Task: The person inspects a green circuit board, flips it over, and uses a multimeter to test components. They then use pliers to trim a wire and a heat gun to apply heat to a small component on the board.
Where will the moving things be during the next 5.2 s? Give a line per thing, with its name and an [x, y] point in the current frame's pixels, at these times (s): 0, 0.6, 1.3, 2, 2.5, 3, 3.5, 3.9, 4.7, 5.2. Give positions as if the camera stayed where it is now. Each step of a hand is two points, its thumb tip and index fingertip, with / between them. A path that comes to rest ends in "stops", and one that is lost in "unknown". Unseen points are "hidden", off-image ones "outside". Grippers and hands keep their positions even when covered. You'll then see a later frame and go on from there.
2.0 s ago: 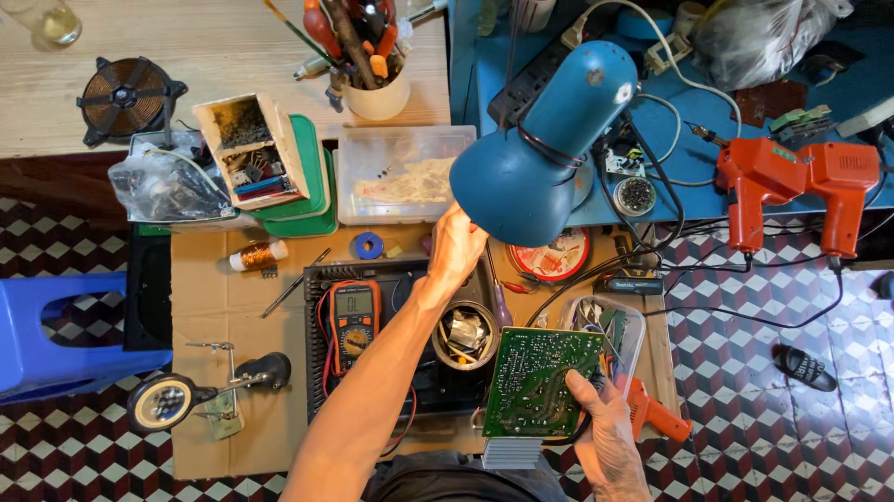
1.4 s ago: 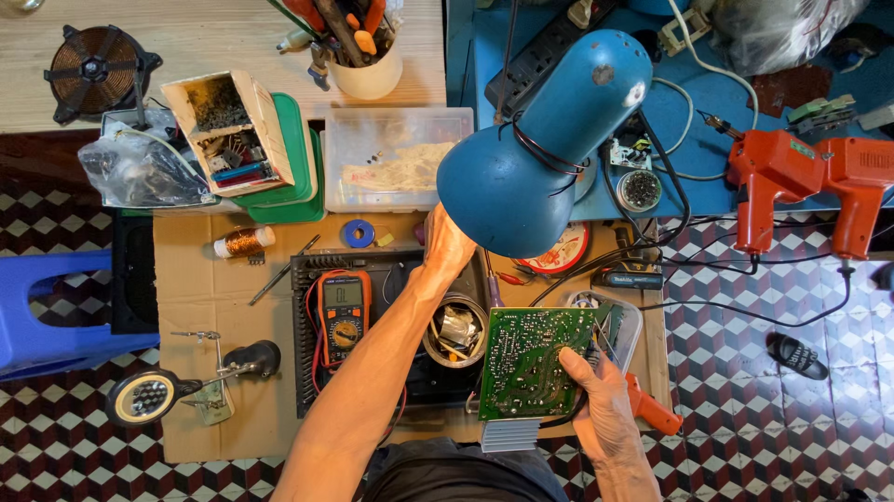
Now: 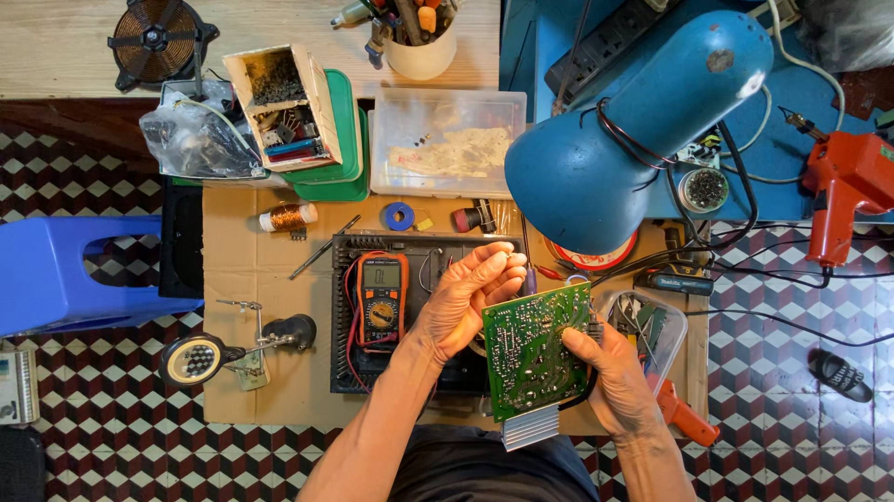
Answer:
green circuit board with heat sink: [539, 351] [538, 348] [533, 343] [527, 350] [528, 344] [544, 327] [565, 342] [585, 358] [609, 360] [608, 358]
tiny electronic component: [517, 252] [526, 265] [518, 267] [494, 318] [527, 308] [548, 310] [567, 326] [552, 301] [592, 299] [595, 297]
left hand: [495, 259]/[506, 249] [508, 265]/[520, 258] [502, 265]/[515, 261] [480, 327]/[491, 314] [517, 315]/[528, 305] [540, 322]/[545, 304] [554, 340]/[562, 321] [537, 309]/[545, 300] [578, 305]/[582, 289] [579, 300]/[585, 286]
right hand: [572, 333]/[558, 310] [570, 328]/[559, 302] [566, 336]/[562, 308] [556, 348]/[553, 324] [559, 333]/[561, 312] [511, 364]/[585, 306] [536, 362]/[588, 291] [629, 367]/[582, 328] [659, 359]/[611, 324] [654, 351]/[617, 320]

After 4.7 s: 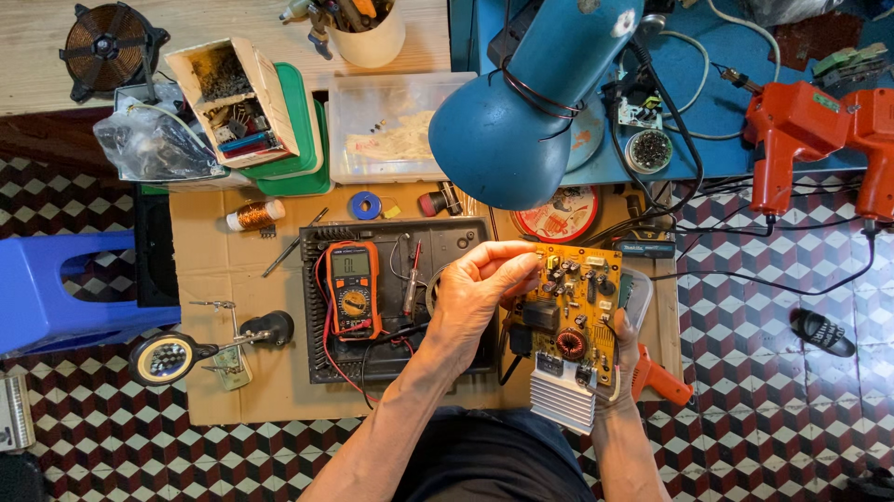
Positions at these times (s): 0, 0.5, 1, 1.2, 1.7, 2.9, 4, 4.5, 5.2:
green circuit board with heat sink: [574, 321] [574, 320] [566, 319] [565, 319] [561, 325] [545, 321] [540, 325] stops
tiny electronic component: [541, 257] [545, 255] [533, 251] [531, 250] [538, 256] [516, 256] [519, 260] stops
left hand: [527, 262]/[532, 249] [529, 258]/[537, 247] [520, 256]/[525, 244] [522, 258]/[526, 246] [524, 263]/[530, 248] [512, 256]/[510, 231] [515, 261]/[514, 235] [516, 259]/[515, 240] [519, 261]/[519, 252]
right hand: [618, 313]/[576, 288] [615, 308]/[581, 283] [608, 307]/[573, 284] [606, 311]/[568, 287] [601, 317]/[560, 297] [576, 317]/[532, 282] [568, 325]/[530, 281] stops

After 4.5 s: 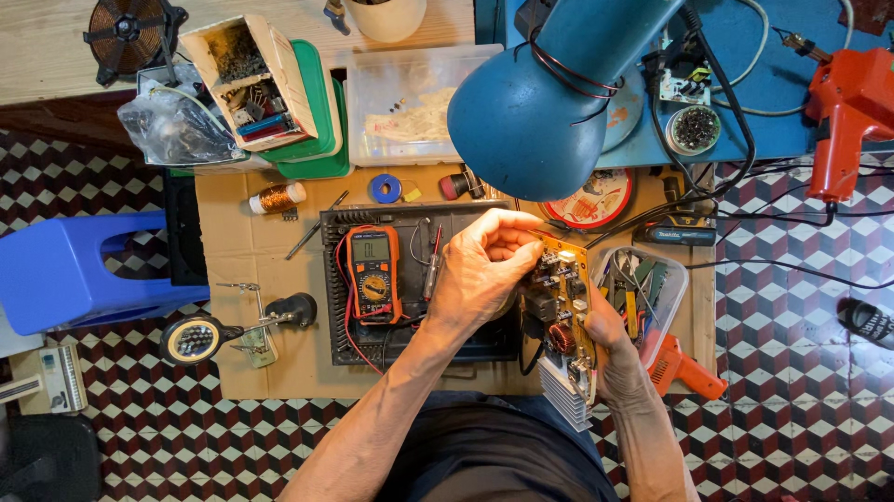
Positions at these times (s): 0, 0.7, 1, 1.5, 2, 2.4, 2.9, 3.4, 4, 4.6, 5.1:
green circuit board with heat sink: [562, 317] [564, 320] [566, 322] [573, 326] [573, 325] [515, 289] [451, 264] [468, 301] stops
red and black needle-nose pliers: hidden hidden hidden hidden hidden hidden hidden hidden hidden [633, 322] [692, 404]
tiny electronic component: [542, 247] [548, 248] [552, 252] [551, 254] [548, 250] [432, 231] [456, 276] [471, 286] [540, 313] [522, 269] [504, 232]
left hand: [538, 247]/[539, 225] [541, 249]/[542, 239] [544, 254]/[547, 244] [541, 256]/[546, 247] [538, 249]/[544, 243] [419, 238]/[424, 230] [443, 285]/[451, 275] [453, 293]/[456, 283] [520, 330]/[532, 307] [503, 283]/[517, 259] [481, 244]/[501, 228]
right hand: [593, 319]/[553, 267] [596, 322]/[557, 270] [599, 327]/[562, 271] [601, 330]/[558, 269] [598, 327]/[555, 265] [489, 314]/[530, 254] [439, 305]/[470, 247] [643, 355]/[647, 346] [602, 327]/[619, 321] [642, 338]/[652, 339] [712, 436]/[679, 390]

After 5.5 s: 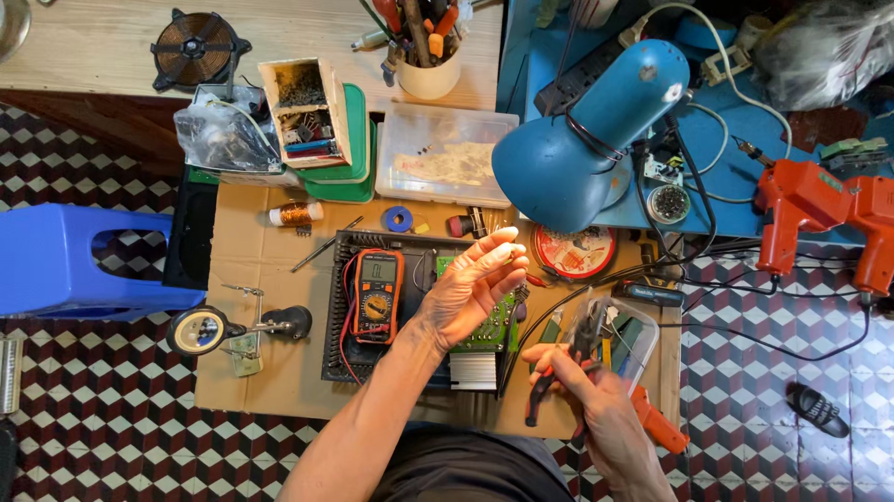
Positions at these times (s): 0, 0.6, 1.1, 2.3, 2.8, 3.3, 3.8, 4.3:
red and black needle-nose pliers: [573, 356] [534, 322] [532, 318] [535, 315] [533, 315] stops
right hand: [564, 353]/[533, 363] [526, 329]/[507, 339] [530, 325]/[506, 338] [537, 326]/[516, 340] [532, 322]/[505, 333] stops

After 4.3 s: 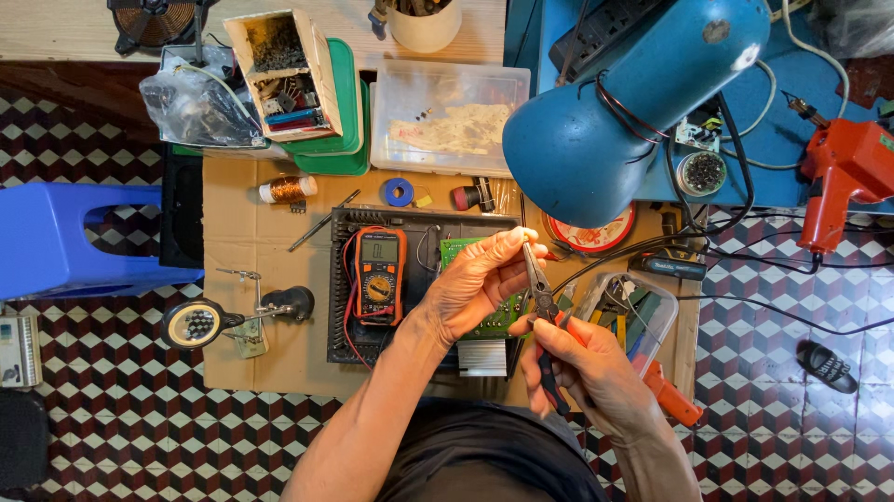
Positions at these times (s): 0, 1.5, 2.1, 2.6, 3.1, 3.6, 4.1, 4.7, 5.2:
red and black needle-nose pliers: [545, 310] [550, 308] [546, 304] [549, 308] [554, 309] [572, 326] [621, 327] [622, 343] [622, 343]
red soldering gun: [848, 163] [848, 163] [848, 163] [848, 163] [848, 163] [848, 163] [848, 163] [848, 163] [879, 176]
tiny electronic component: [527, 238] [534, 235] [532, 236] [530, 241] [534, 241] [536, 233] [539, 233] [531, 235] [484, 248]
left hand: [510, 236]/[530, 237] [514, 235]/[535, 231] [514, 237]/[534, 233] [515, 239]/[536, 239] [517, 240]/[539, 237] [514, 236]/[530, 234] [519, 236]/[532, 232] [511, 236]/[526, 235] [467, 260]/[475, 248]
right hand: [547, 321]/[518, 334] [551, 316]/[517, 329] [548, 315]/[517, 328] [554, 316]/[526, 335] [560, 319]/[532, 336] [574, 331]/[532, 340] [605, 339]/[626, 342] [838, 252]/[830, 259] [840, 185]/[809, 202]

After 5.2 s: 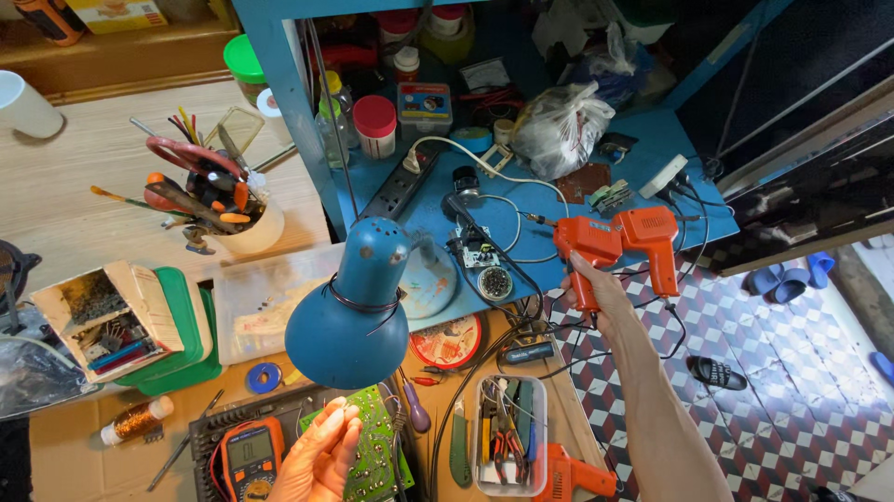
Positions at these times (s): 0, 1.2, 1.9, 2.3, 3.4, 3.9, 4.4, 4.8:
red soldering gun: [587, 244] [545, 311] [544, 314] [549, 316] [557, 389] [503, 417] [494, 422] [484, 426]
tiny electronic component: [345, 402] [364, 394] [355, 395] [355, 395] [357, 377] [357, 382] stops
left hand: [330, 421]/[338, 405] [347, 408]/[354, 395] [340, 407]/[346, 395] [340, 408]/[347, 397] [336, 394]/[346, 380] [343, 394]/[345, 382] [340, 395]/[349, 386] [343, 396]/[350, 387]
right hand: [575, 255]/[570, 270] [511, 326]/[516, 328] [510, 327]/[513, 331] [515, 331]/[518, 330] [516, 402]/[521, 387] [481, 466]/[466, 449] [469, 468]/[458, 452] [457, 461]/[460, 440]

